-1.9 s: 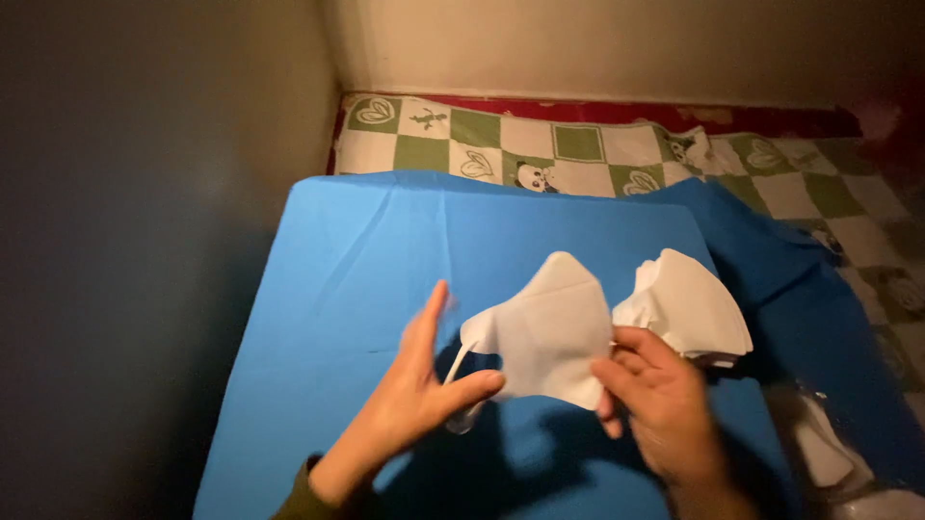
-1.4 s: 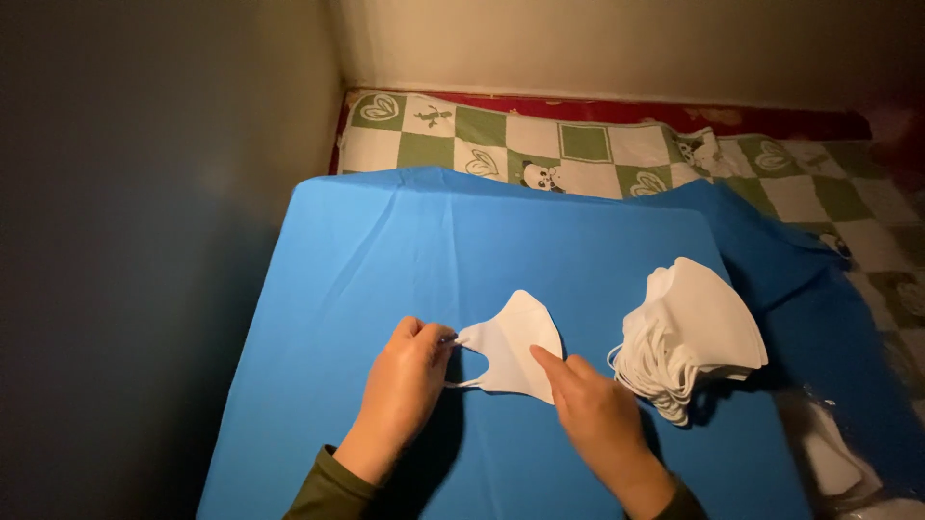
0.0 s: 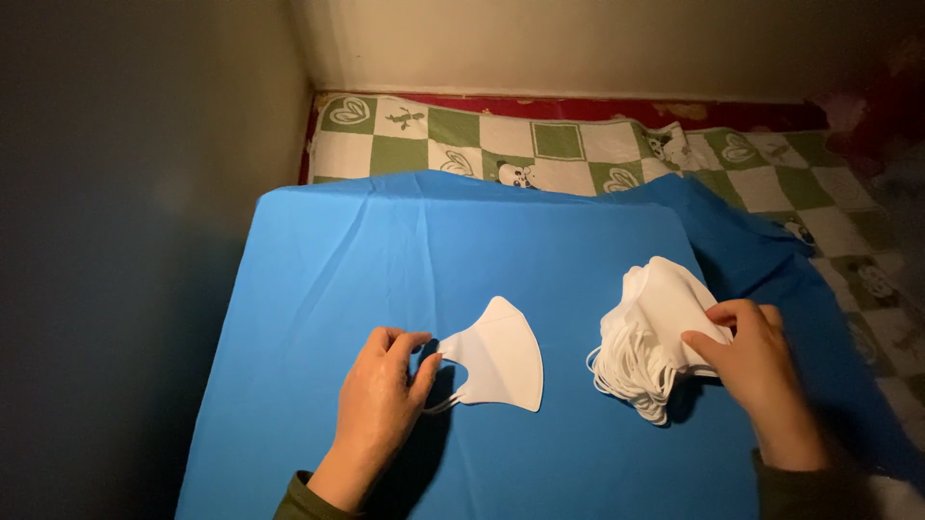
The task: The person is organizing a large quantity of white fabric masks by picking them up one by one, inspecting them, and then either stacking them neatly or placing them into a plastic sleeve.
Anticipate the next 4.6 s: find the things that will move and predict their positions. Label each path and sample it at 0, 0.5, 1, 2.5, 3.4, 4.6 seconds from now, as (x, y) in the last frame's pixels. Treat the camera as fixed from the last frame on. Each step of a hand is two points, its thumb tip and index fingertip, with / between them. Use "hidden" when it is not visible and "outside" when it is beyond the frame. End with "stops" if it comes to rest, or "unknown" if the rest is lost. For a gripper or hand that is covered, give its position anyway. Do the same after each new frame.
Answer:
white fabric mask: (675, 311) (626, 324) (506, 347) (503, 355) (503, 355) hidden
white fabric mask: hidden hidden (685, 313) (685, 313) (668, 322) (498, 356)
left hand: (436, 361)/(424, 343) (467, 375)/(455, 319) (436, 359)/(439, 333) (422, 337)/(424, 331) (445, 365)/(447, 341) (427, 373)/(425, 363)
right hand: (690, 340)/(717, 314) (655, 365)/(647, 330) (542, 372)/(533, 339) (701, 331)/(734, 304) (712, 333)/(723, 327) (537, 366)/(531, 337)

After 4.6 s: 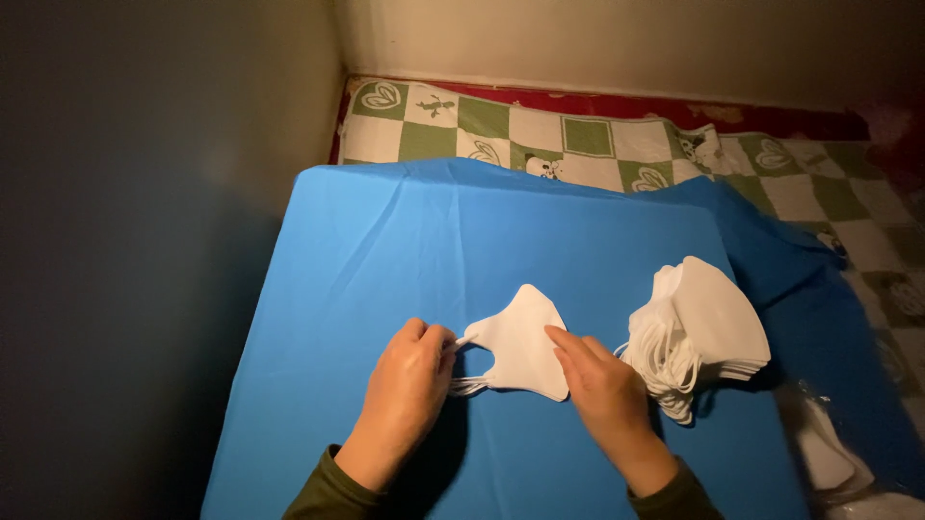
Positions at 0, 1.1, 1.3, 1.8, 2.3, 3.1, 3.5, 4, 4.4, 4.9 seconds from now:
white fabric mask: (715, 315) (715, 315) (709, 302) (633, 359) (528, 333) (518, 336) (524, 334) (524, 334) (524, 334) hidden
white fabric mask: hidden hidden hidden (709, 307) (709, 307) (709, 307) (709, 307) (713, 305) (678, 328) (548, 334)
left hand: (449, 356)/(448, 346) (488, 445)/(487, 431) (476, 458)/(477, 447) (497, 434)/(475, 370) (452, 342)/(450, 328) (453, 355)/(443, 329) (455, 430)/(457, 406) (456, 428)/(458, 408) (465, 421)/(466, 395) (453, 338)/(456, 324)
right hand: (559, 357)/(554, 328) (728, 324)/(748, 303) (729, 322)/(748, 304) (683, 397)/(692, 367) (568, 357)/(571, 313) (569, 363)/(569, 329) (723, 329)/(760, 301) (728, 328)/(755, 311) (722, 371)/(733, 350) (584, 366)/(589, 307)

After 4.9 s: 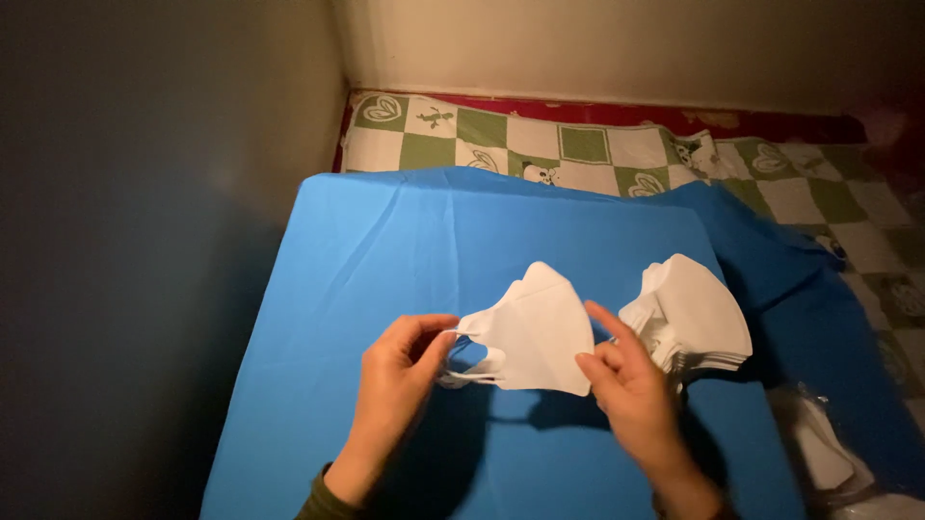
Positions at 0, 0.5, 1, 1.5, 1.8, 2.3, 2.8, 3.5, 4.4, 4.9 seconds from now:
white fabric mask: (538, 334) (518, 335) (519, 336) (531, 329) (531, 329) (531, 329) (531, 329) hidden hidden hidden
white fabric mask: (701, 306) (701, 306) (701, 306) (701, 306) (701, 306) (695, 308) (580, 343) (516, 333) stops
left hand: (451, 341)/(454, 327) (455, 354)/(454, 336) (447, 347)/(446, 332) (466, 441)/(464, 404) (468, 451)/(472, 425) (472, 452)/(477, 428) (504, 399)/(487, 333) (447, 348)/(445, 329) (473, 439)/(471, 402) (488, 466)/(491, 440)
right hand: (581, 368)/(585, 309) (557, 361)/(556, 321) (555, 362)/(551, 330) (716, 324)/(741, 298) (712, 325)/(742, 305) (732, 328)/(746, 322) (632, 379)/(640, 331) (548, 355)/(546, 320) (701, 333)/(719, 302) (706, 332)/(742, 303)

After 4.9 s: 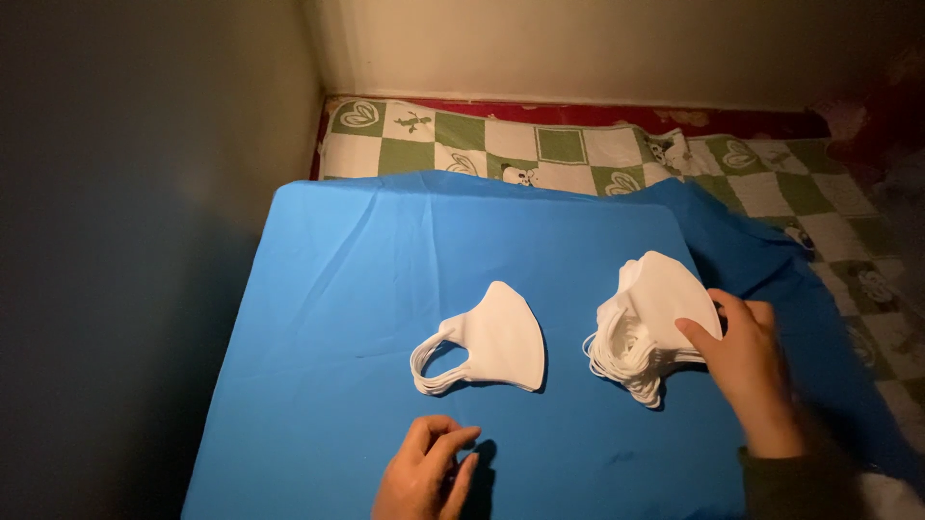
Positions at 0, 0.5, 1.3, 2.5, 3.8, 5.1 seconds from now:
white fabric mask: (672, 300) (664, 303) (527, 336) (499, 336) (499, 336) hidden
white fabric mask: hidden hidden (668, 304) (668, 304) (655, 320) (499, 337)
left hand: (474, 467)/(477, 441) (473, 464)/(475, 441) (451, 353)/(451, 326) (438, 358)/(419, 326) (473, 453)/(479, 442) (431, 351)/(436, 337)
right hand: (682, 325)/(715, 295) (700, 318)/(712, 310) (574, 361)/(578, 307) (555, 357)/(555, 322) (705, 348)/(714, 331) (536, 364)/(532, 330)

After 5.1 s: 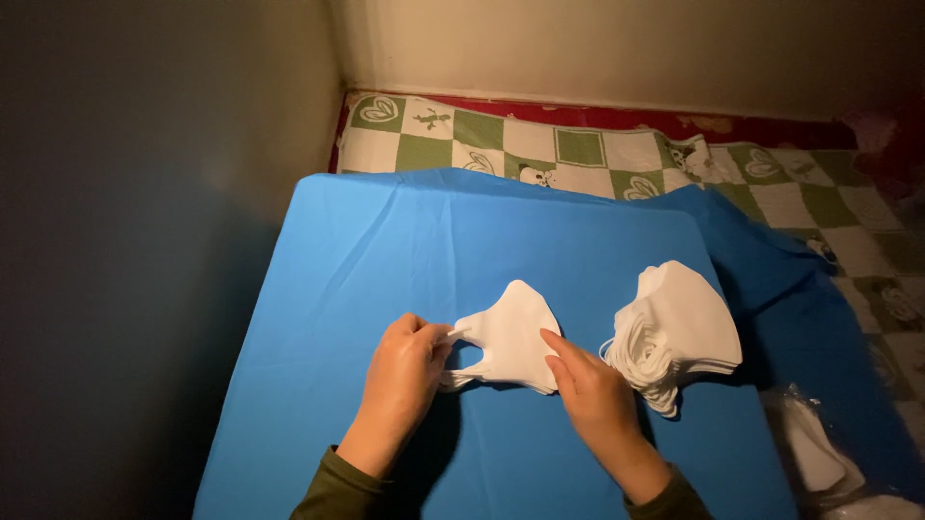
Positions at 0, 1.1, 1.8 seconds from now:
white fabric mask: (692, 315) (692, 315) (673, 319)
left hand: (446, 348)/(451, 334) (501, 478)/(507, 456) (493, 463)/(500, 448)
right hand: (550, 366)/(548, 331) (698, 326)/(727, 308) (709, 352)/(722, 337)

